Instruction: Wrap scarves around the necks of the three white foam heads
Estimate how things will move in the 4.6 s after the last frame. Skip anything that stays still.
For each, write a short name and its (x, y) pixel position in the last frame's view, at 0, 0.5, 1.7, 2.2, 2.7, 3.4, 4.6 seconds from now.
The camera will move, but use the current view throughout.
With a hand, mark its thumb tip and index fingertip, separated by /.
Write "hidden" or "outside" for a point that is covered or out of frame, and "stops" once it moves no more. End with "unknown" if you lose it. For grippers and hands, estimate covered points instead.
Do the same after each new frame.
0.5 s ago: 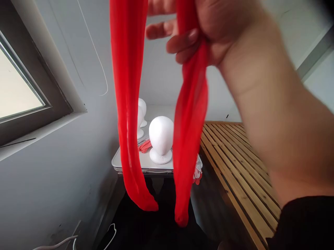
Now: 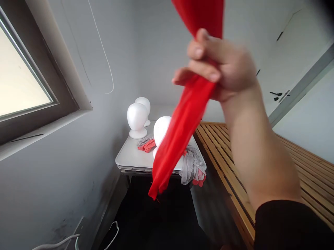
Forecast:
bright red scarf: (188, 111) (186, 102) (176, 170) (168, 165) (167, 162) (161, 159) (150, 158)
right hand: (215, 26)/(198, 56) (201, 107)/(205, 110) (157, 166)/(158, 161) (168, 165)/(168, 167) (177, 163)/(176, 169) (178, 165)/(177, 172) (173, 166)/(176, 169)

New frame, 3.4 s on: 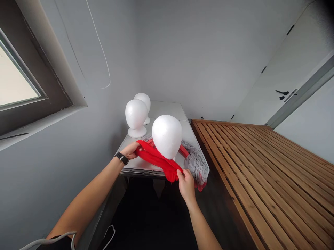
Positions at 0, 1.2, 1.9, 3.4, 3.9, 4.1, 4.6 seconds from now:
white foam head: (167, 138) (167, 138) (157, 138) (187, 107) stops
bright red scarf: (161, 160) (149, 160) (176, 180) (184, 143) (184, 143) (184, 145) (181, 134)
right hand: (179, 168)/(178, 175) (173, 170)/(176, 173) (154, 153)/(173, 128) (183, 112)/(196, 103) (187, 119)/(190, 120) (179, 137)/(186, 140) (180, 117)/(180, 119)

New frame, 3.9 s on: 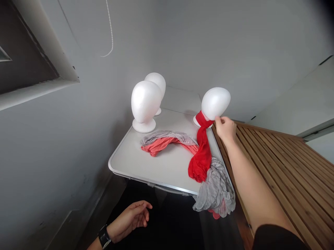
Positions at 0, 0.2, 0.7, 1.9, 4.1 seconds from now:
white foam head: (146, 104) (146, 104) (146, 104) (146, 104) (189, 151)
bright red scarf: (202, 149) (202, 151) (202, 138) (222, 128) (222, 128)
grey scarf: (214, 187) (214, 187) (214, 187) (214, 187) (221, 192)
left hand: (147, 202)/(151, 209) (150, 201)/(153, 209) (145, 198)/(151, 205) (150, 128)/(142, 116) (219, 76)/(210, 78)
right hand: (214, 118)/(217, 121) (197, 140)/(205, 145) (204, 114)/(203, 116) (184, 221)/(182, 205) (253, 204)/(250, 190)

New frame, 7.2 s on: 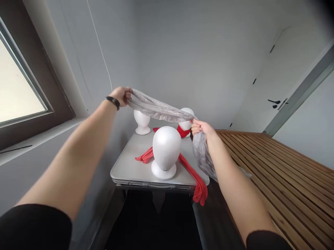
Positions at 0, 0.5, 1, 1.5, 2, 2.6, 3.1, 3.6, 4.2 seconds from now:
white foam head: (166, 151) (166, 151) (166, 151) (166, 151) (166, 151) (166, 151) (167, 150) (170, 152) (201, 128)
grey scarf: (171, 112) (181, 167) (179, 177) (179, 180) (171, 180) (162, 175) (172, 193) (161, 195) (169, 142)
left hand: (130, 91)/(129, 91) (140, 153)/(141, 153) (166, 178)/(166, 175) (169, 178)/(167, 179) (151, 171)/(155, 167) (139, 166)/(140, 166) (182, 248)/(167, 240) (150, 218)/(148, 219) (146, 137)/(145, 136)
right hand: (190, 120)/(192, 123) (182, 160)/(183, 167) (159, 181)/(161, 173) (157, 185)/(156, 185) (175, 186)/(174, 190) (180, 187)/(180, 190) (157, 160)/(174, 137) (164, 162)/(177, 140) (195, 138)/(213, 121)

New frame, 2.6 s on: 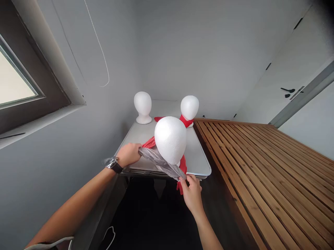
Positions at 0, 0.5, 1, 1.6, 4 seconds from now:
white foam head: (170, 141) (169, 140) (172, 142) (207, 117) (194, 118)
grey scarf: (163, 164) (174, 182) (163, 184) (172, 131) (184, 130)
left hand: (140, 155)/(141, 155) (181, 232)/(167, 224) (150, 206)/(149, 207) (147, 126)/(146, 125) (149, 116)/(143, 113)
right hand: (181, 176)/(180, 179) (158, 150)/(178, 126) (166, 151)/(181, 129) (199, 128)/(223, 108) (193, 157)/(195, 151)

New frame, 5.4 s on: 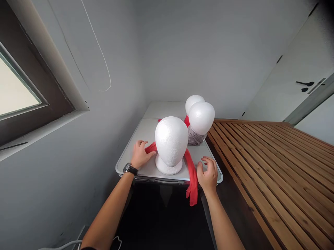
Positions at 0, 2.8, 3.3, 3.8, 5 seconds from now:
coral pink scarf: (190, 165) (190, 159) (175, 177) (160, 170) hidden
left hand: (154, 152)/(149, 145) (147, 122)/(144, 125) (160, 162)/(163, 161) unknown

